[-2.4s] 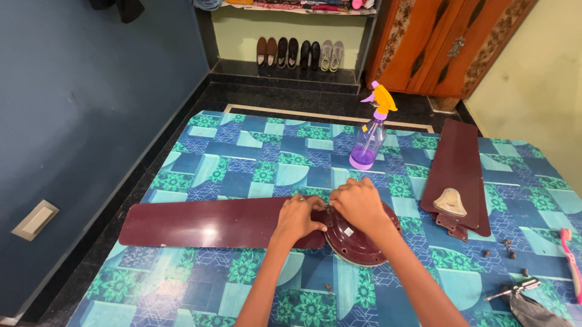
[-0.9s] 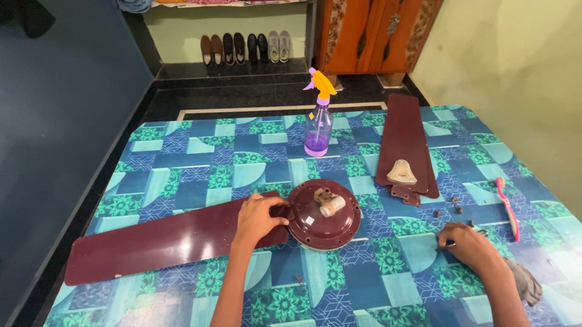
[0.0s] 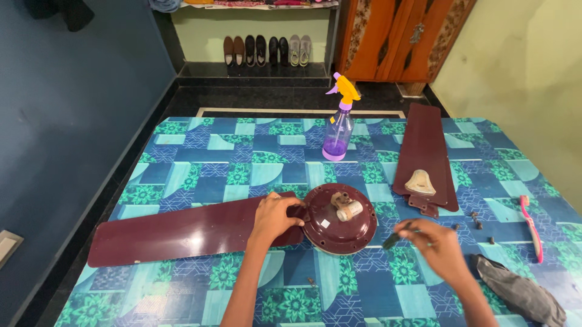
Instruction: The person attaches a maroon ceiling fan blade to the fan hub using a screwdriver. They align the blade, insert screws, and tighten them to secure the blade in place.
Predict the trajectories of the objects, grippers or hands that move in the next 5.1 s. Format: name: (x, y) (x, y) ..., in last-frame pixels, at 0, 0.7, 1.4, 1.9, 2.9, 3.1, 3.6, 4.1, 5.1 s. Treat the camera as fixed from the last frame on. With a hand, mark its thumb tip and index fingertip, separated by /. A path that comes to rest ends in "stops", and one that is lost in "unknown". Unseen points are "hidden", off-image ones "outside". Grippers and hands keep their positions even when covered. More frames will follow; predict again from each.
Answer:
dark-handled screwdriver: (398, 235) (361, 259) (351, 248) (339, 183) (311, 181) (308, 181) (303, 180) stops
right hand: (404, 233)/(400, 230) (360, 264)/(356, 258) (353, 253)/(348, 248) (334, 190)/(337, 173) (316, 185)/(309, 171) (311, 185)/(308, 172) (301, 184)/(301, 170) (295, 185)/(299, 172) (299, 182)/(305, 169)

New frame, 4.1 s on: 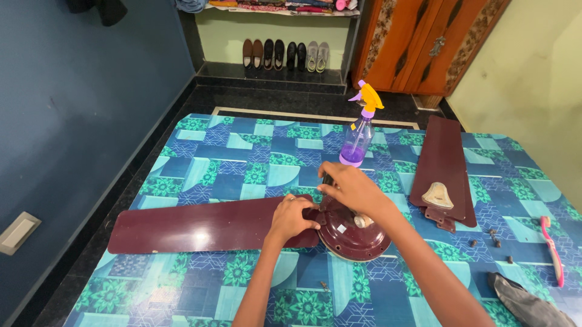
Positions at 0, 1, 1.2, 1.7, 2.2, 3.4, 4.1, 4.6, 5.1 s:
left hand: (319, 229)/(317, 208) (318, 230)/(317, 210) (319, 230)/(316, 209) (318, 229)/(318, 207) (319, 230)/(318, 206) (318, 229)/(317, 209) (318, 228)/(317, 209) (318, 228)/(317, 205) (322, 213)/(318, 206)
right hand: (319, 188)/(323, 176) (322, 186)/(329, 174) (322, 185)/(330, 174) (321, 186)/(328, 174) (326, 184)/(322, 173) (323, 177)/(318, 167) (324, 181)/(319, 172) (322, 177)/(319, 167) (327, 172)/(324, 162)

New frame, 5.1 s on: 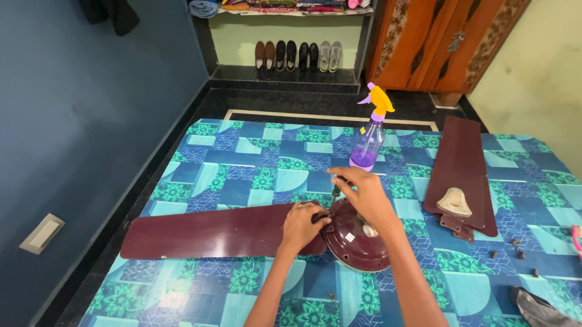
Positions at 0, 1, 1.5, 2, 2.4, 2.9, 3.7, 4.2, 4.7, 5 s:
right hand: (334, 181)/(331, 170) (336, 186)/(332, 174) (333, 187)/(327, 173) (330, 184)/(322, 167) (326, 185)/(325, 168) (319, 191)/(321, 173) (321, 187)/(332, 177) (330, 183)/(325, 173) (330, 180)/(344, 176) (329, 183)/(329, 170)

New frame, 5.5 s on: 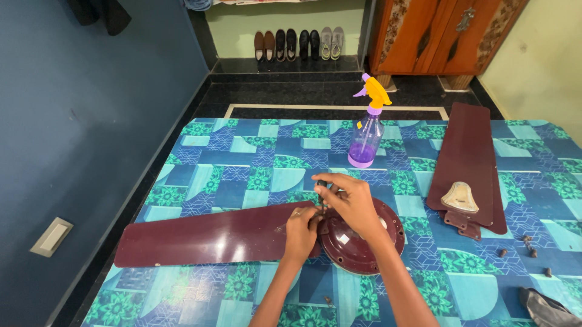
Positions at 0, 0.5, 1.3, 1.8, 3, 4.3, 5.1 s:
right hand: (317, 190)/(314, 178) (316, 191)/(321, 182) (320, 185)/(328, 181) (323, 186)/(318, 177) (317, 189)/(325, 179) (320, 189)/(319, 175) (323, 185)/(317, 173)

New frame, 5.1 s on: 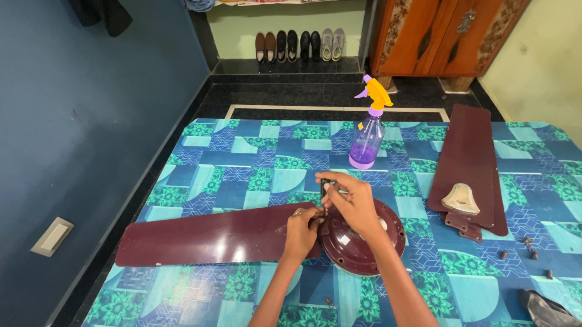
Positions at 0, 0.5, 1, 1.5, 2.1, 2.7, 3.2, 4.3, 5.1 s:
right hand: (325, 187)/(318, 175) (317, 195)/(321, 181) (317, 191)/(327, 182) (320, 189)/(319, 175) (323, 188)/(320, 174) (323, 189)/(330, 179) (330, 182)/(326, 166) (336, 179)/(333, 167) (326, 185)/(328, 174)

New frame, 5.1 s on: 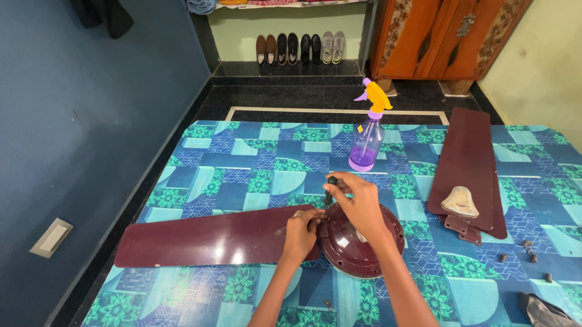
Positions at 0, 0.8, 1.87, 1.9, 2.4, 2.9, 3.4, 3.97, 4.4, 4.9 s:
dark-handled screwdriver: (329, 194) (336, 195) (357, 246) (356, 251) (343, 307) (336, 312) (337, 315) (324, 311) stops
left hand: (316, 221)/(322, 211) (316, 221)/(323, 211) (309, 247)/(312, 241) (307, 250)/(311, 244) (308, 293)/(311, 285) (303, 297)/(309, 295) (305, 300)/(310, 297) (311, 298)/(315, 294) (316, 287)/(316, 283) (315, 287)/(315, 282)
right hand: (326, 187)/(328, 176) (332, 183)/(344, 179) (363, 247)/(361, 232) (362, 254)/(361, 238) (366, 316)/(360, 303) (364, 318)/(356, 309) (361, 319)/(357, 313) (339, 320)/(336, 318) stops

